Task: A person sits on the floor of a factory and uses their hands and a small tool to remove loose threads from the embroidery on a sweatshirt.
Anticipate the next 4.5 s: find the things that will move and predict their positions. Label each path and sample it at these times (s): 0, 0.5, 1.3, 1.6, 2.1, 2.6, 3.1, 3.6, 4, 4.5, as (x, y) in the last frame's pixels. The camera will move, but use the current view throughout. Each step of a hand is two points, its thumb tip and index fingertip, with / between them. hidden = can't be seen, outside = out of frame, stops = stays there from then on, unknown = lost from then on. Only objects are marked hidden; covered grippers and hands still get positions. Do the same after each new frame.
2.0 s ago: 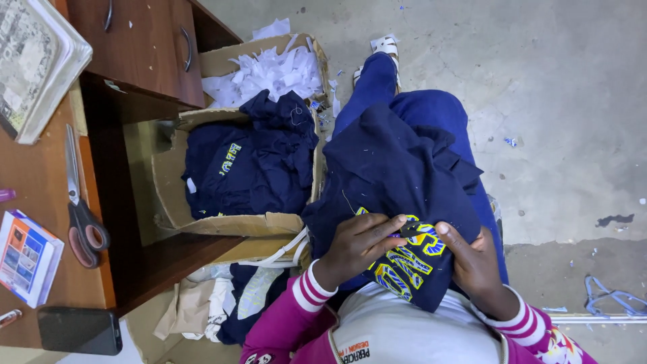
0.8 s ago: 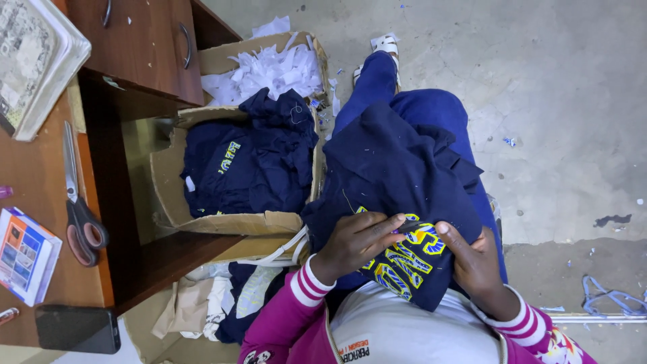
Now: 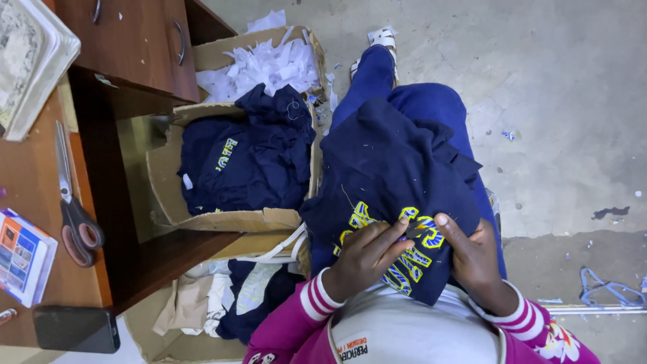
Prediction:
navy sweatshirt with ISK LIONS embroidery: (392, 194) (392, 194) (437, 180) (401, 172) (405, 184) (397, 182) stops
small purple thread snips: (402, 238) (396, 235) (309, 218) (326, 182) (314, 217) (378, 232) (374, 240) (361, 232) stops
left hand: (409, 243)/(404, 219) (401, 242)/(397, 217) (297, 223)/(310, 187) (346, 181)/(339, 164) (340, 206)/(332, 213) (381, 236)/(391, 217) (381, 246)/(381, 218) (368, 232)/(386, 219) (388, 244)/(389, 219) (386, 238)/(386, 219)
right hand: (441, 220)/(432, 230) (446, 209)/(443, 217) (510, 197)/(493, 178) (462, 194)/(460, 164) (435, 252)/(430, 227) (422, 235)/(416, 212) (442, 233)/(433, 220) (435, 227)/(426, 217) stops

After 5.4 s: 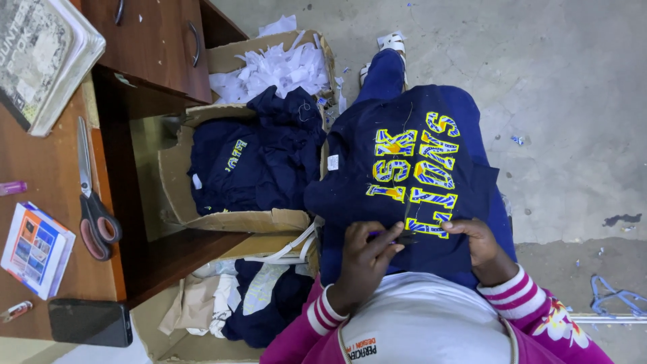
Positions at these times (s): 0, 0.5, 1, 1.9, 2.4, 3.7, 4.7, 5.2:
small purple thread snips: (382, 236) (390, 230) (378, 218) (380, 214) (408, 225) hidden (414, 229) hidden
left hand: (401, 247)/(401, 225) (395, 240)/(389, 219) (394, 228)/(396, 209) (394, 227)/(398, 209) (411, 239)/(410, 219) (410, 224)/(428, 209) (415, 238)/(422, 215) (419, 235)/(430, 215)
right hand: (449, 227)/(434, 223) (452, 228)/(435, 221) (438, 224)/(431, 205) (437, 226)/(430, 210) (438, 215)/(429, 202) (436, 207)/(435, 210) (437, 204)/(434, 206) (439, 201)/(436, 207)

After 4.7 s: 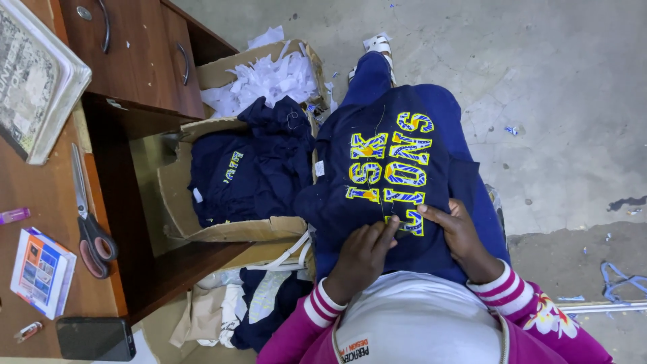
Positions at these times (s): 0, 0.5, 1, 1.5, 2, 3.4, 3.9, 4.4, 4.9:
small purple thread snips: (394, 231) hidden hidden hidden hidden (383, 276) (342, 244) (384, 275) (366, 221)
left hand: (397, 240)/(401, 217) (401, 237)/(409, 216) (404, 232)/(412, 211) (414, 228)/(420, 204) (404, 223)/(413, 204) (397, 301)/(416, 306) (356, 245)/(353, 253) (393, 276)/(405, 272) (374, 229)/(368, 202)
right hand: (419, 204)/(416, 207) (419, 201)/(418, 207) (427, 200)/(430, 218) (438, 203)/(439, 217) (432, 203)/(436, 218) (427, 195)/(410, 194) (426, 200)/(464, 161) (388, 208)/(383, 207) (392, 194)/(390, 207)

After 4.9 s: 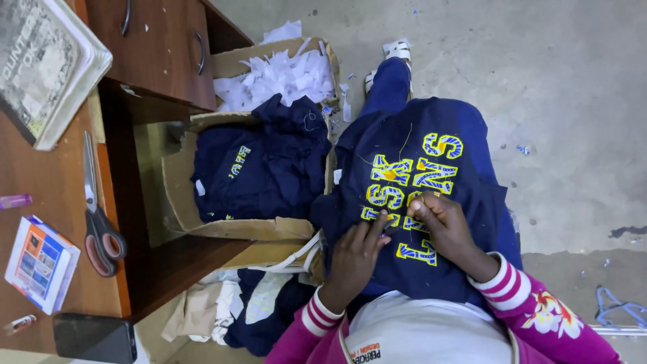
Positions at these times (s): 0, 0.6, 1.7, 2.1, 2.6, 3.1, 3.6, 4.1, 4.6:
navy sweatshirt with ISK LIONS embroidery: (409, 194) (409, 194) (409, 194) (409, 194) (409, 194) (409, 194) (409, 194) (415, 199) (424, 197)
small purple thread snips: (385, 230) (357, 221) (387, 220) (389, 225) (366, 213) (372, 200) (378, 199) (333, 198) (348, 215)
left hand: (391, 239)/(389, 211) (371, 220)/(368, 199) (388, 231)/(390, 209) (393, 234)/(394, 216) (374, 217)/(367, 192) (380, 203)/(373, 182) (380, 199)/(381, 181) (349, 202)/(351, 206) (366, 220)/(360, 230)
right hand: (414, 204)/(410, 218) (406, 205)/(407, 213) (406, 206)/(402, 213) (402, 207)/(400, 215) (401, 176)/(399, 184) (407, 172)/(400, 180) (405, 179)/(399, 188) (488, 191)/(481, 184) (464, 221)/(457, 210)

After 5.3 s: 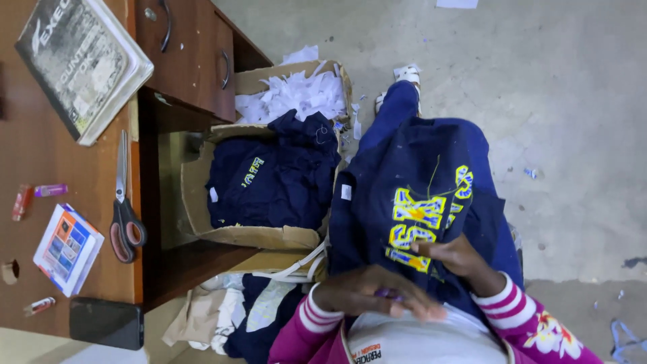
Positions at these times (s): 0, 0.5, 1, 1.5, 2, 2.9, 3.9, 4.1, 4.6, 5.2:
small purple thread snips: (389, 295) (402, 227) (407, 230) (402, 231) (393, 231) (406, 242) (417, 255) (421, 255) (418, 250) (402, 246)
left hand: (404, 316)/(425, 320) (411, 233)/(412, 199) (413, 240)/(416, 210) (402, 238)/(413, 217) (397, 236)/(403, 210) (407, 248)/(415, 228) (417, 261)/(423, 244) (418, 264)/(422, 241) (416, 256)/(420, 232) (408, 250)/(415, 228)
right hand: (410, 254)/(409, 227) (432, 237)/(435, 218) (427, 232)/(424, 216) (424, 242)/(423, 224) (442, 231)/(429, 220) (436, 226)/(434, 206) (448, 216)/(438, 205) (450, 215)/(440, 205) (439, 223)/(431, 212) (445, 218)/(442, 200)

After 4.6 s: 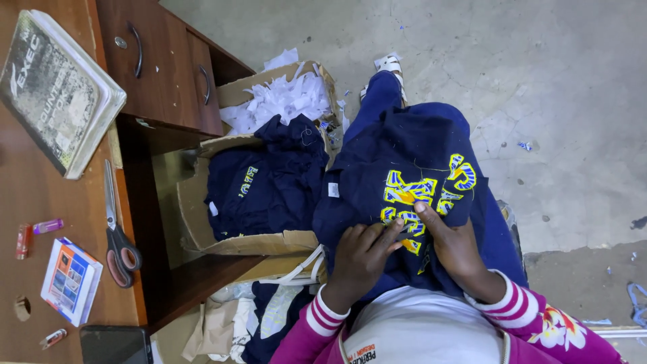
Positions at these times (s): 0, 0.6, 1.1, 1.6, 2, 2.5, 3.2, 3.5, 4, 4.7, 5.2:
small purple thread snips: (400, 237) (384, 234) (383, 232) (385, 232) (388, 231) (386, 232) (384, 229) (383, 229) (381, 230) (374, 228) (355, 237)
left hand: (400, 242)/(401, 218) (392, 237)/(394, 215) (385, 232)/(381, 213) (386, 237)/(380, 217) (390, 235)/(385, 214) (389, 235)/(389, 215) (384, 231)/(386, 212) (383, 231)/(384, 214) (384, 233)/(379, 212) (375, 231)/(374, 211) (385, 242)/(363, 212)
right hand: (419, 208)/(412, 198) (425, 202)/(423, 184) (428, 201)/(409, 198) (437, 194)/(416, 202) (437, 205)/(420, 201) (441, 209)/(433, 195) (439, 214)/(430, 200) (441, 225)/(429, 210) (456, 203)/(439, 202) (453, 208)/(437, 209) (427, 219)/(414, 219)

